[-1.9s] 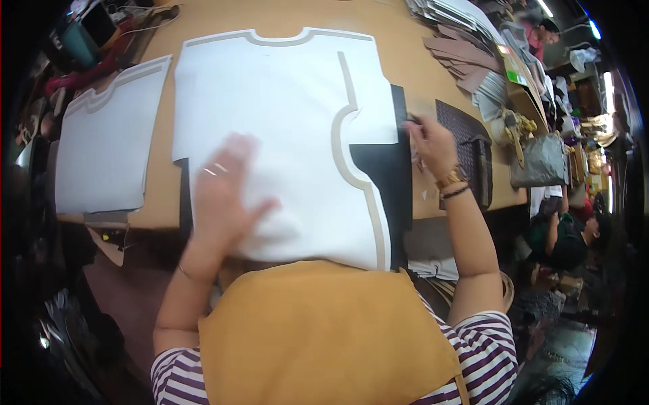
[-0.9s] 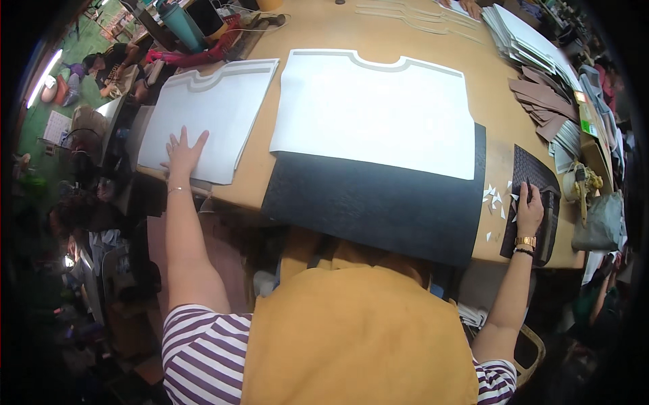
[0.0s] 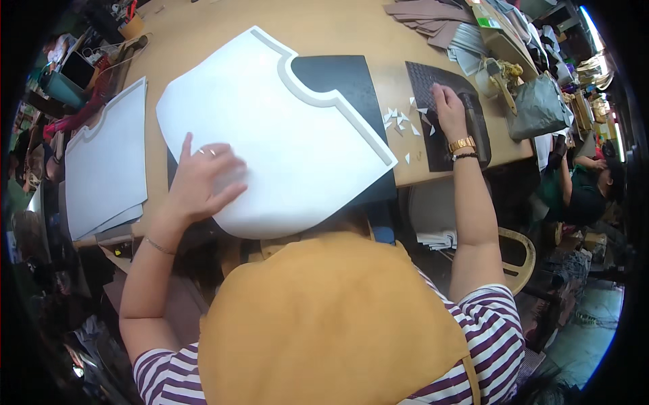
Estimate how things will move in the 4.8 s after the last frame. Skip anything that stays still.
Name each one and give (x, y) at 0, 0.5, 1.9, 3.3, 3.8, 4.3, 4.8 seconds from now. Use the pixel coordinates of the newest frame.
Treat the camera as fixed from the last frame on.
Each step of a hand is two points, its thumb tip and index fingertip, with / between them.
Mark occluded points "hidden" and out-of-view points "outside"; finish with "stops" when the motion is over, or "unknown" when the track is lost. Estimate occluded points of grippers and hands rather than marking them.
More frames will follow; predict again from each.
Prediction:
white leather panel with curved notch: (266, 140) (266, 142) (246, 135) (299, 159) (289, 157) stops
small black thread snips: (436, 89) (393, 115) (367, 134) (323, 88) (307, 85) stops
left hand: (252, 193)/(246, 156) (312, 235)/(325, 172) (335, 225)/(356, 183) (288, 95)/(277, 76) (287, 82)/(288, 85) (294, 80)/(299, 85) (292, 80)/(294, 82)
right hand: (434, 88)/(433, 90) (393, 103)/(386, 119) (367, 122)/(367, 145) (323, 91)/(321, 97) (309, 90)/(313, 95) (307, 84)/(310, 98) (311, 87)/(318, 98)

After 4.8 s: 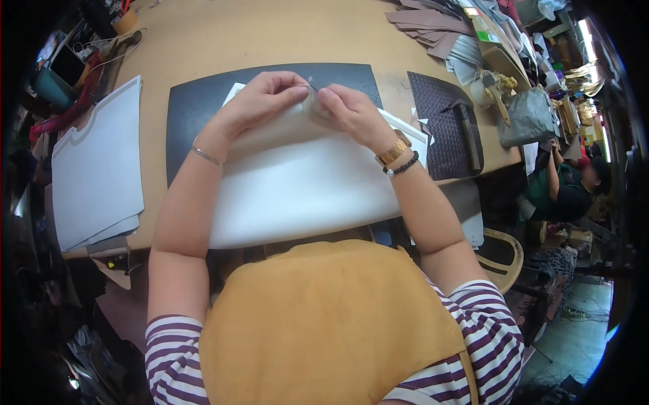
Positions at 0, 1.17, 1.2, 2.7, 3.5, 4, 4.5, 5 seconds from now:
white leather panel with curved notch: (302, 170) (243, 160) (242, 161) (227, 157) (223, 150) stops
small black thread snips: (315, 89) (339, 97) (340, 97) (314, 139) (324, 94) (309, 94) (305, 96) (306, 99)
left hand: (302, 88)/(301, 90) (279, 115)/(282, 85) (284, 128)/(287, 93) (314, 241)/(319, 194) (310, 252)/(310, 191) unknown
right hand: (322, 96)/(326, 108) (336, 104)/(339, 90) (336, 104)/(340, 92) (307, 136)/(327, 152) (319, 101)/(330, 94) (313, 99)/(325, 93) (309, 103)/(321, 96) (311, 105)/(322, 98)

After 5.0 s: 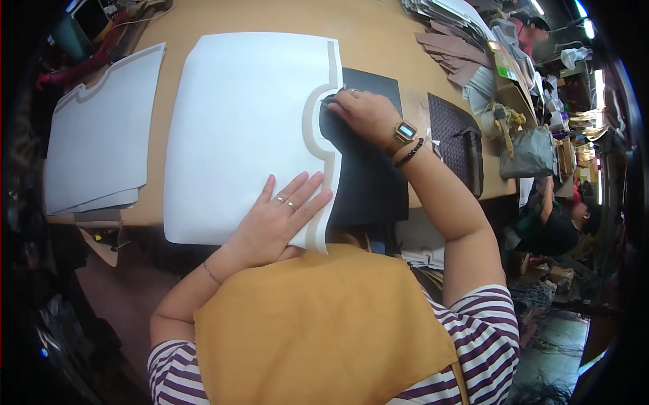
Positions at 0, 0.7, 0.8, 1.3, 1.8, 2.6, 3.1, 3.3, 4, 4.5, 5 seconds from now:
white leather panel with curved notch: (248, 137) (244, 145) (234, 144) (93, 142) (96, 133) stops
white leather panel with curved notch: hidden hidden hidden hidden hidden hidden hidden (424, 231) (504, 246) (390, 66) (277, 150)
white leather panel with curved notch: hidden hidden hidden hidden hidden (433, 224) (433, 224) (435, 225) (503, 245) (411, 73) (281, 69)
small black thread snips: (331, 100) (451, 131) (452, 131) (450, 130) (450, 132) (421, 203) (406, 234) hidden hidden hidden (366, 202)
left hand: (317, 250)/(326, 191) (188, 112)/(190, 81) (168, 100)/(173, 65) (108, 153)/(80, 153) (147, 126)/(125, 106) (286, 162)/(285, 121) unknown
right hand: (335, 107)/(346, 102) (448, 131)/(453, 129) (448, 130)/(452, 129) (446, 128)/(451, 127) (444, 129)/(448, 127) (452, 218)/(451, 220) (404, 241)/(404, 240) (407, 242)/(409, 243) (568, 222)/(561, 226) (385, 139)/(383, 122) (356, 203)/(352, 184)

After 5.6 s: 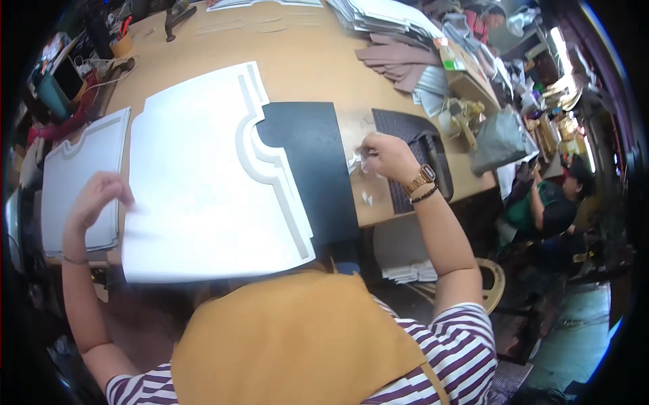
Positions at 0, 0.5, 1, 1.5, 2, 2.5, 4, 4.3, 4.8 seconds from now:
white leather panel with curved notch: (208, 192) (222, 169) (218, 168) (220, 169) (217, 170) (219, 171) (270, 204) stops
small black thread snips: (369, 152) (387, 216) (396, 189) (328, 167) (319, 165) (336, 149) (299, 146) (299, 145) (291, 131)
pile of small white scraps: (357, 162) (370, 209) hidden hidden hidden hidden hidden hidden hidden
left hand: (122, 196)/(128, 200) (231, 165)/(218, 120) (280, 232)/(297, 205) (285, 242)/(301, 213) (289, 244)/(303, 215) (284, 244)/(296, 209) (276, 134)/(278, 135) (278, 133)/(277, 137) (280, 136)/(282, 136)
right hand: (366, 148)/(363, 145) (390, 217)/(384, 203) (399, 170)/(383, 179) (320, 154)/(318, 176) (313, 154)/(315, 176) (336, 132)/(328, 154) (295, 134)/(293, 152) (294, 133)/(289, 148) (290, 130)/(290, 148)

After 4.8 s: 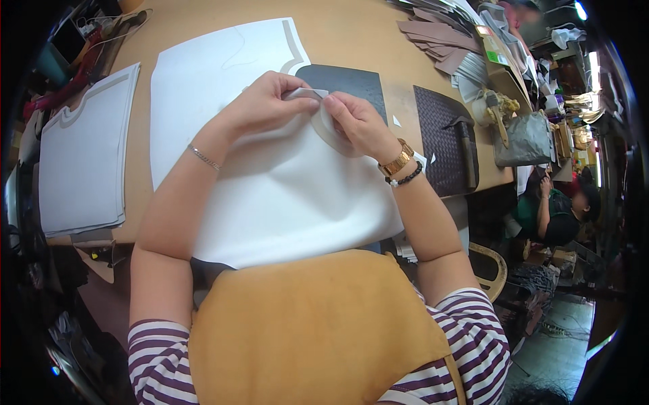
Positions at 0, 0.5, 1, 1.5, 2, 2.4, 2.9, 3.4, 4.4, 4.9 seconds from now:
white leather panel with curved notch: (299, 182) (302, 189) (269, 179) (251, 167) (247, 160) (246, 160) (244, 160) (244, 160) (242, 159) (238, 158)
small black thread snips: (327, 101) (384, 123) (340, 223) (375, 174) (351, 176) (357, 172) (355, 166) (368, 128) (342, 117) (336, 120)
left hand: (316, 106)/(315, 105) (284, 128)/(268, 77) (231, 95)/(225, 58) (306, 241)/(321, 203) (309, 241)/(324, 206) unknown
right hand: (327, 100)/(323, 119) (371, 133)/(377, 123) (334, 232)/(338, 214) (367, 159)/(362, 181) (340, 170)/(353, 189) (349, 163)/(359, 185) (345, 158)/(354, 179) (358, 135)/(368, 130) (342, 125)/(351, 118) (340, 129)/(349, 122)

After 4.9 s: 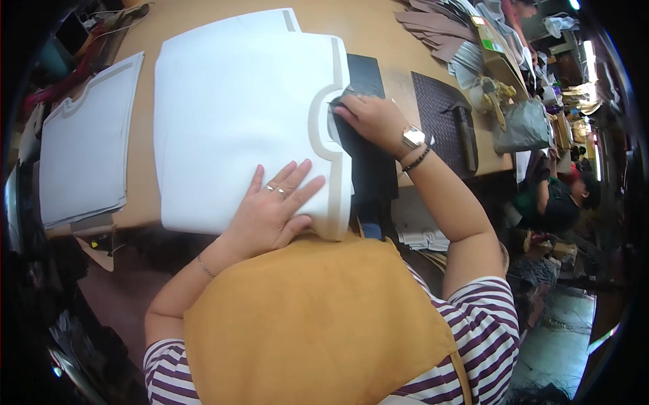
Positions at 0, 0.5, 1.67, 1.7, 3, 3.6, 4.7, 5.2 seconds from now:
white leather panel with curved notch: (243, 132) (225, 132) (83, 145) (82, 146) (87, 138) stops
white leather panel with curved notch: (238, 24) (238, 24) (238, 24) (238, 24) hidden (255, 124) (294, 141) (297, 161)
small black thread snips: (338, 103) (432, 103) (434, 103) (432, 103) (358, 127) (350, 123) (369, 104) (362, 123)
left hand: (309, 220)/(315, 178) (186, 126)/(165, 108) (88, 139)/(67, 163) (89, 136)/(68, 158) unknown
right hand: (341, 112)/(350, 105) (431, 101)/(434, 101) (430, 101)/(433, 100) (428, 100)/(432, 99) (350, 113)/(354, 136) (341, 109)/(338, 130) (360, 108)/(366, 96) (347, 127)/(354, 118)

